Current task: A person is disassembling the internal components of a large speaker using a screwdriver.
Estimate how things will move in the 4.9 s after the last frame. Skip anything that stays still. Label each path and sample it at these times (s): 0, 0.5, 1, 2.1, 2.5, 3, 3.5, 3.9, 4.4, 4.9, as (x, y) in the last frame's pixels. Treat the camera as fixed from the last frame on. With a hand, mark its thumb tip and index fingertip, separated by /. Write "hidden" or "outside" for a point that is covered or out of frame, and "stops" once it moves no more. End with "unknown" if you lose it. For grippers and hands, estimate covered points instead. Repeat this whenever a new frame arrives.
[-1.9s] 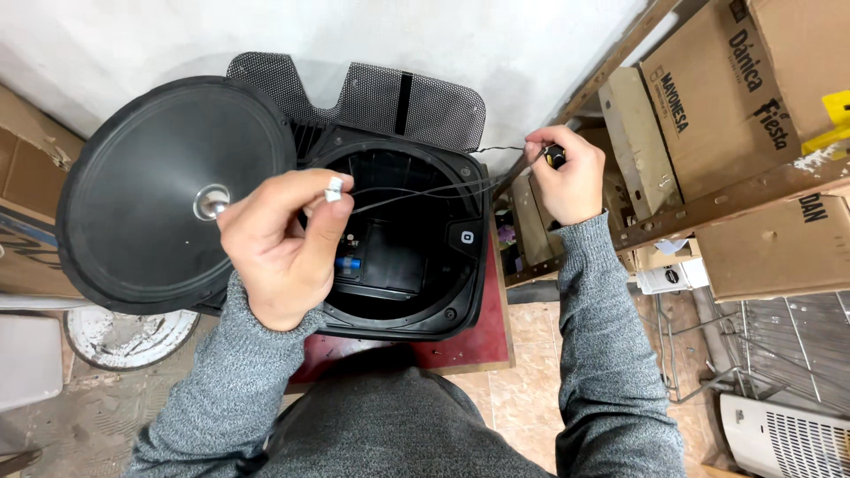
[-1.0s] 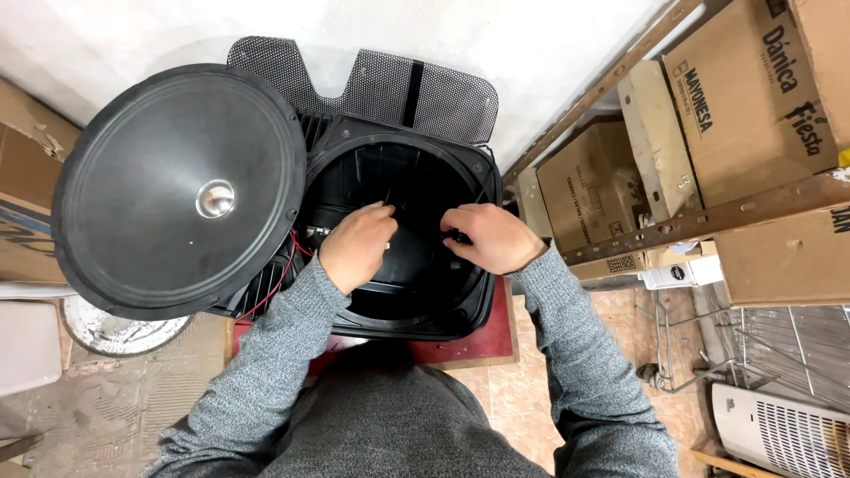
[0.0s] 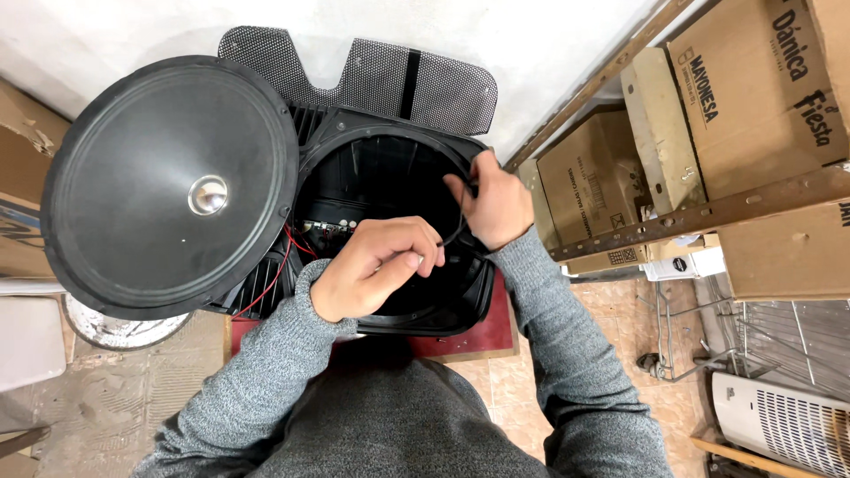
black cable with small green-white circuit board: (454, 235) (505, 186) (500, 164) (473, 141) (464, 186) (445, 179) (445, 175) (422, 181) (448, 164) (454, 167)
black and yellow screwdriver: (473, 187) (592, 150) (622, 142) (573, 131) (542, 158) (510, 186) (517, 167) (454, 179) (543, 151) (576, 151)
left hand: (424, 250)/(429, 273) (448, 242)/(448, 247) (406, 197)/(423, 196) (404, 194)/(386, 227) (393, 200)/(390, 216) (380, 191)/(382, 199) (384, 201)/(382, 207) (402, 186)/(408, 201) (346, 185)/(367, 217) (322, 206)/(346, 238)
right hand: (444, 185)/(472, 182) (574, 134)/(579, 139) (603, 120)/(604, 129) (548, 120)/(554, 125) (525, 160)/(529, 153) (497, 194)/(498, 185) (503, 176)/(506, 156) (442, 186)/(436, 156) (536, 153)/(541, 151) (562, 147)/(568, 147)

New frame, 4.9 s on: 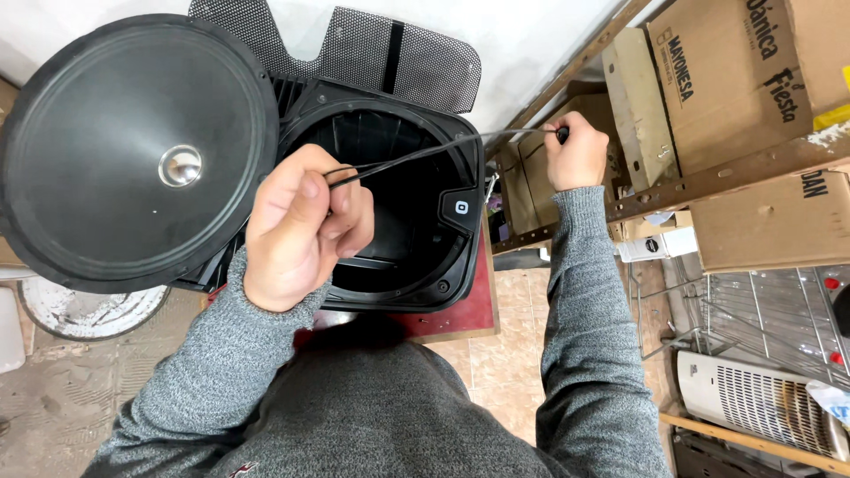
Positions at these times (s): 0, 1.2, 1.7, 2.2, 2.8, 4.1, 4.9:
black cable with small green-white circuit board: (445, 145) (450, 199) (434, 196) (420, 185) (417, 175) (409, 153) (408, 153)
black and yellow screwdriver: (562, 134) hidden hidden (562, 5) (486, 137) (435, 172) (433, 177)
left hand: (319, 175)/(342, 209) (443, 188)/(412, 186) (435, 191)/(397, 180) (418, 188)/(389, 175) (415, 180)/(384, 171) (404, 156)/(406, 146) (404, 155)/(401, 141)

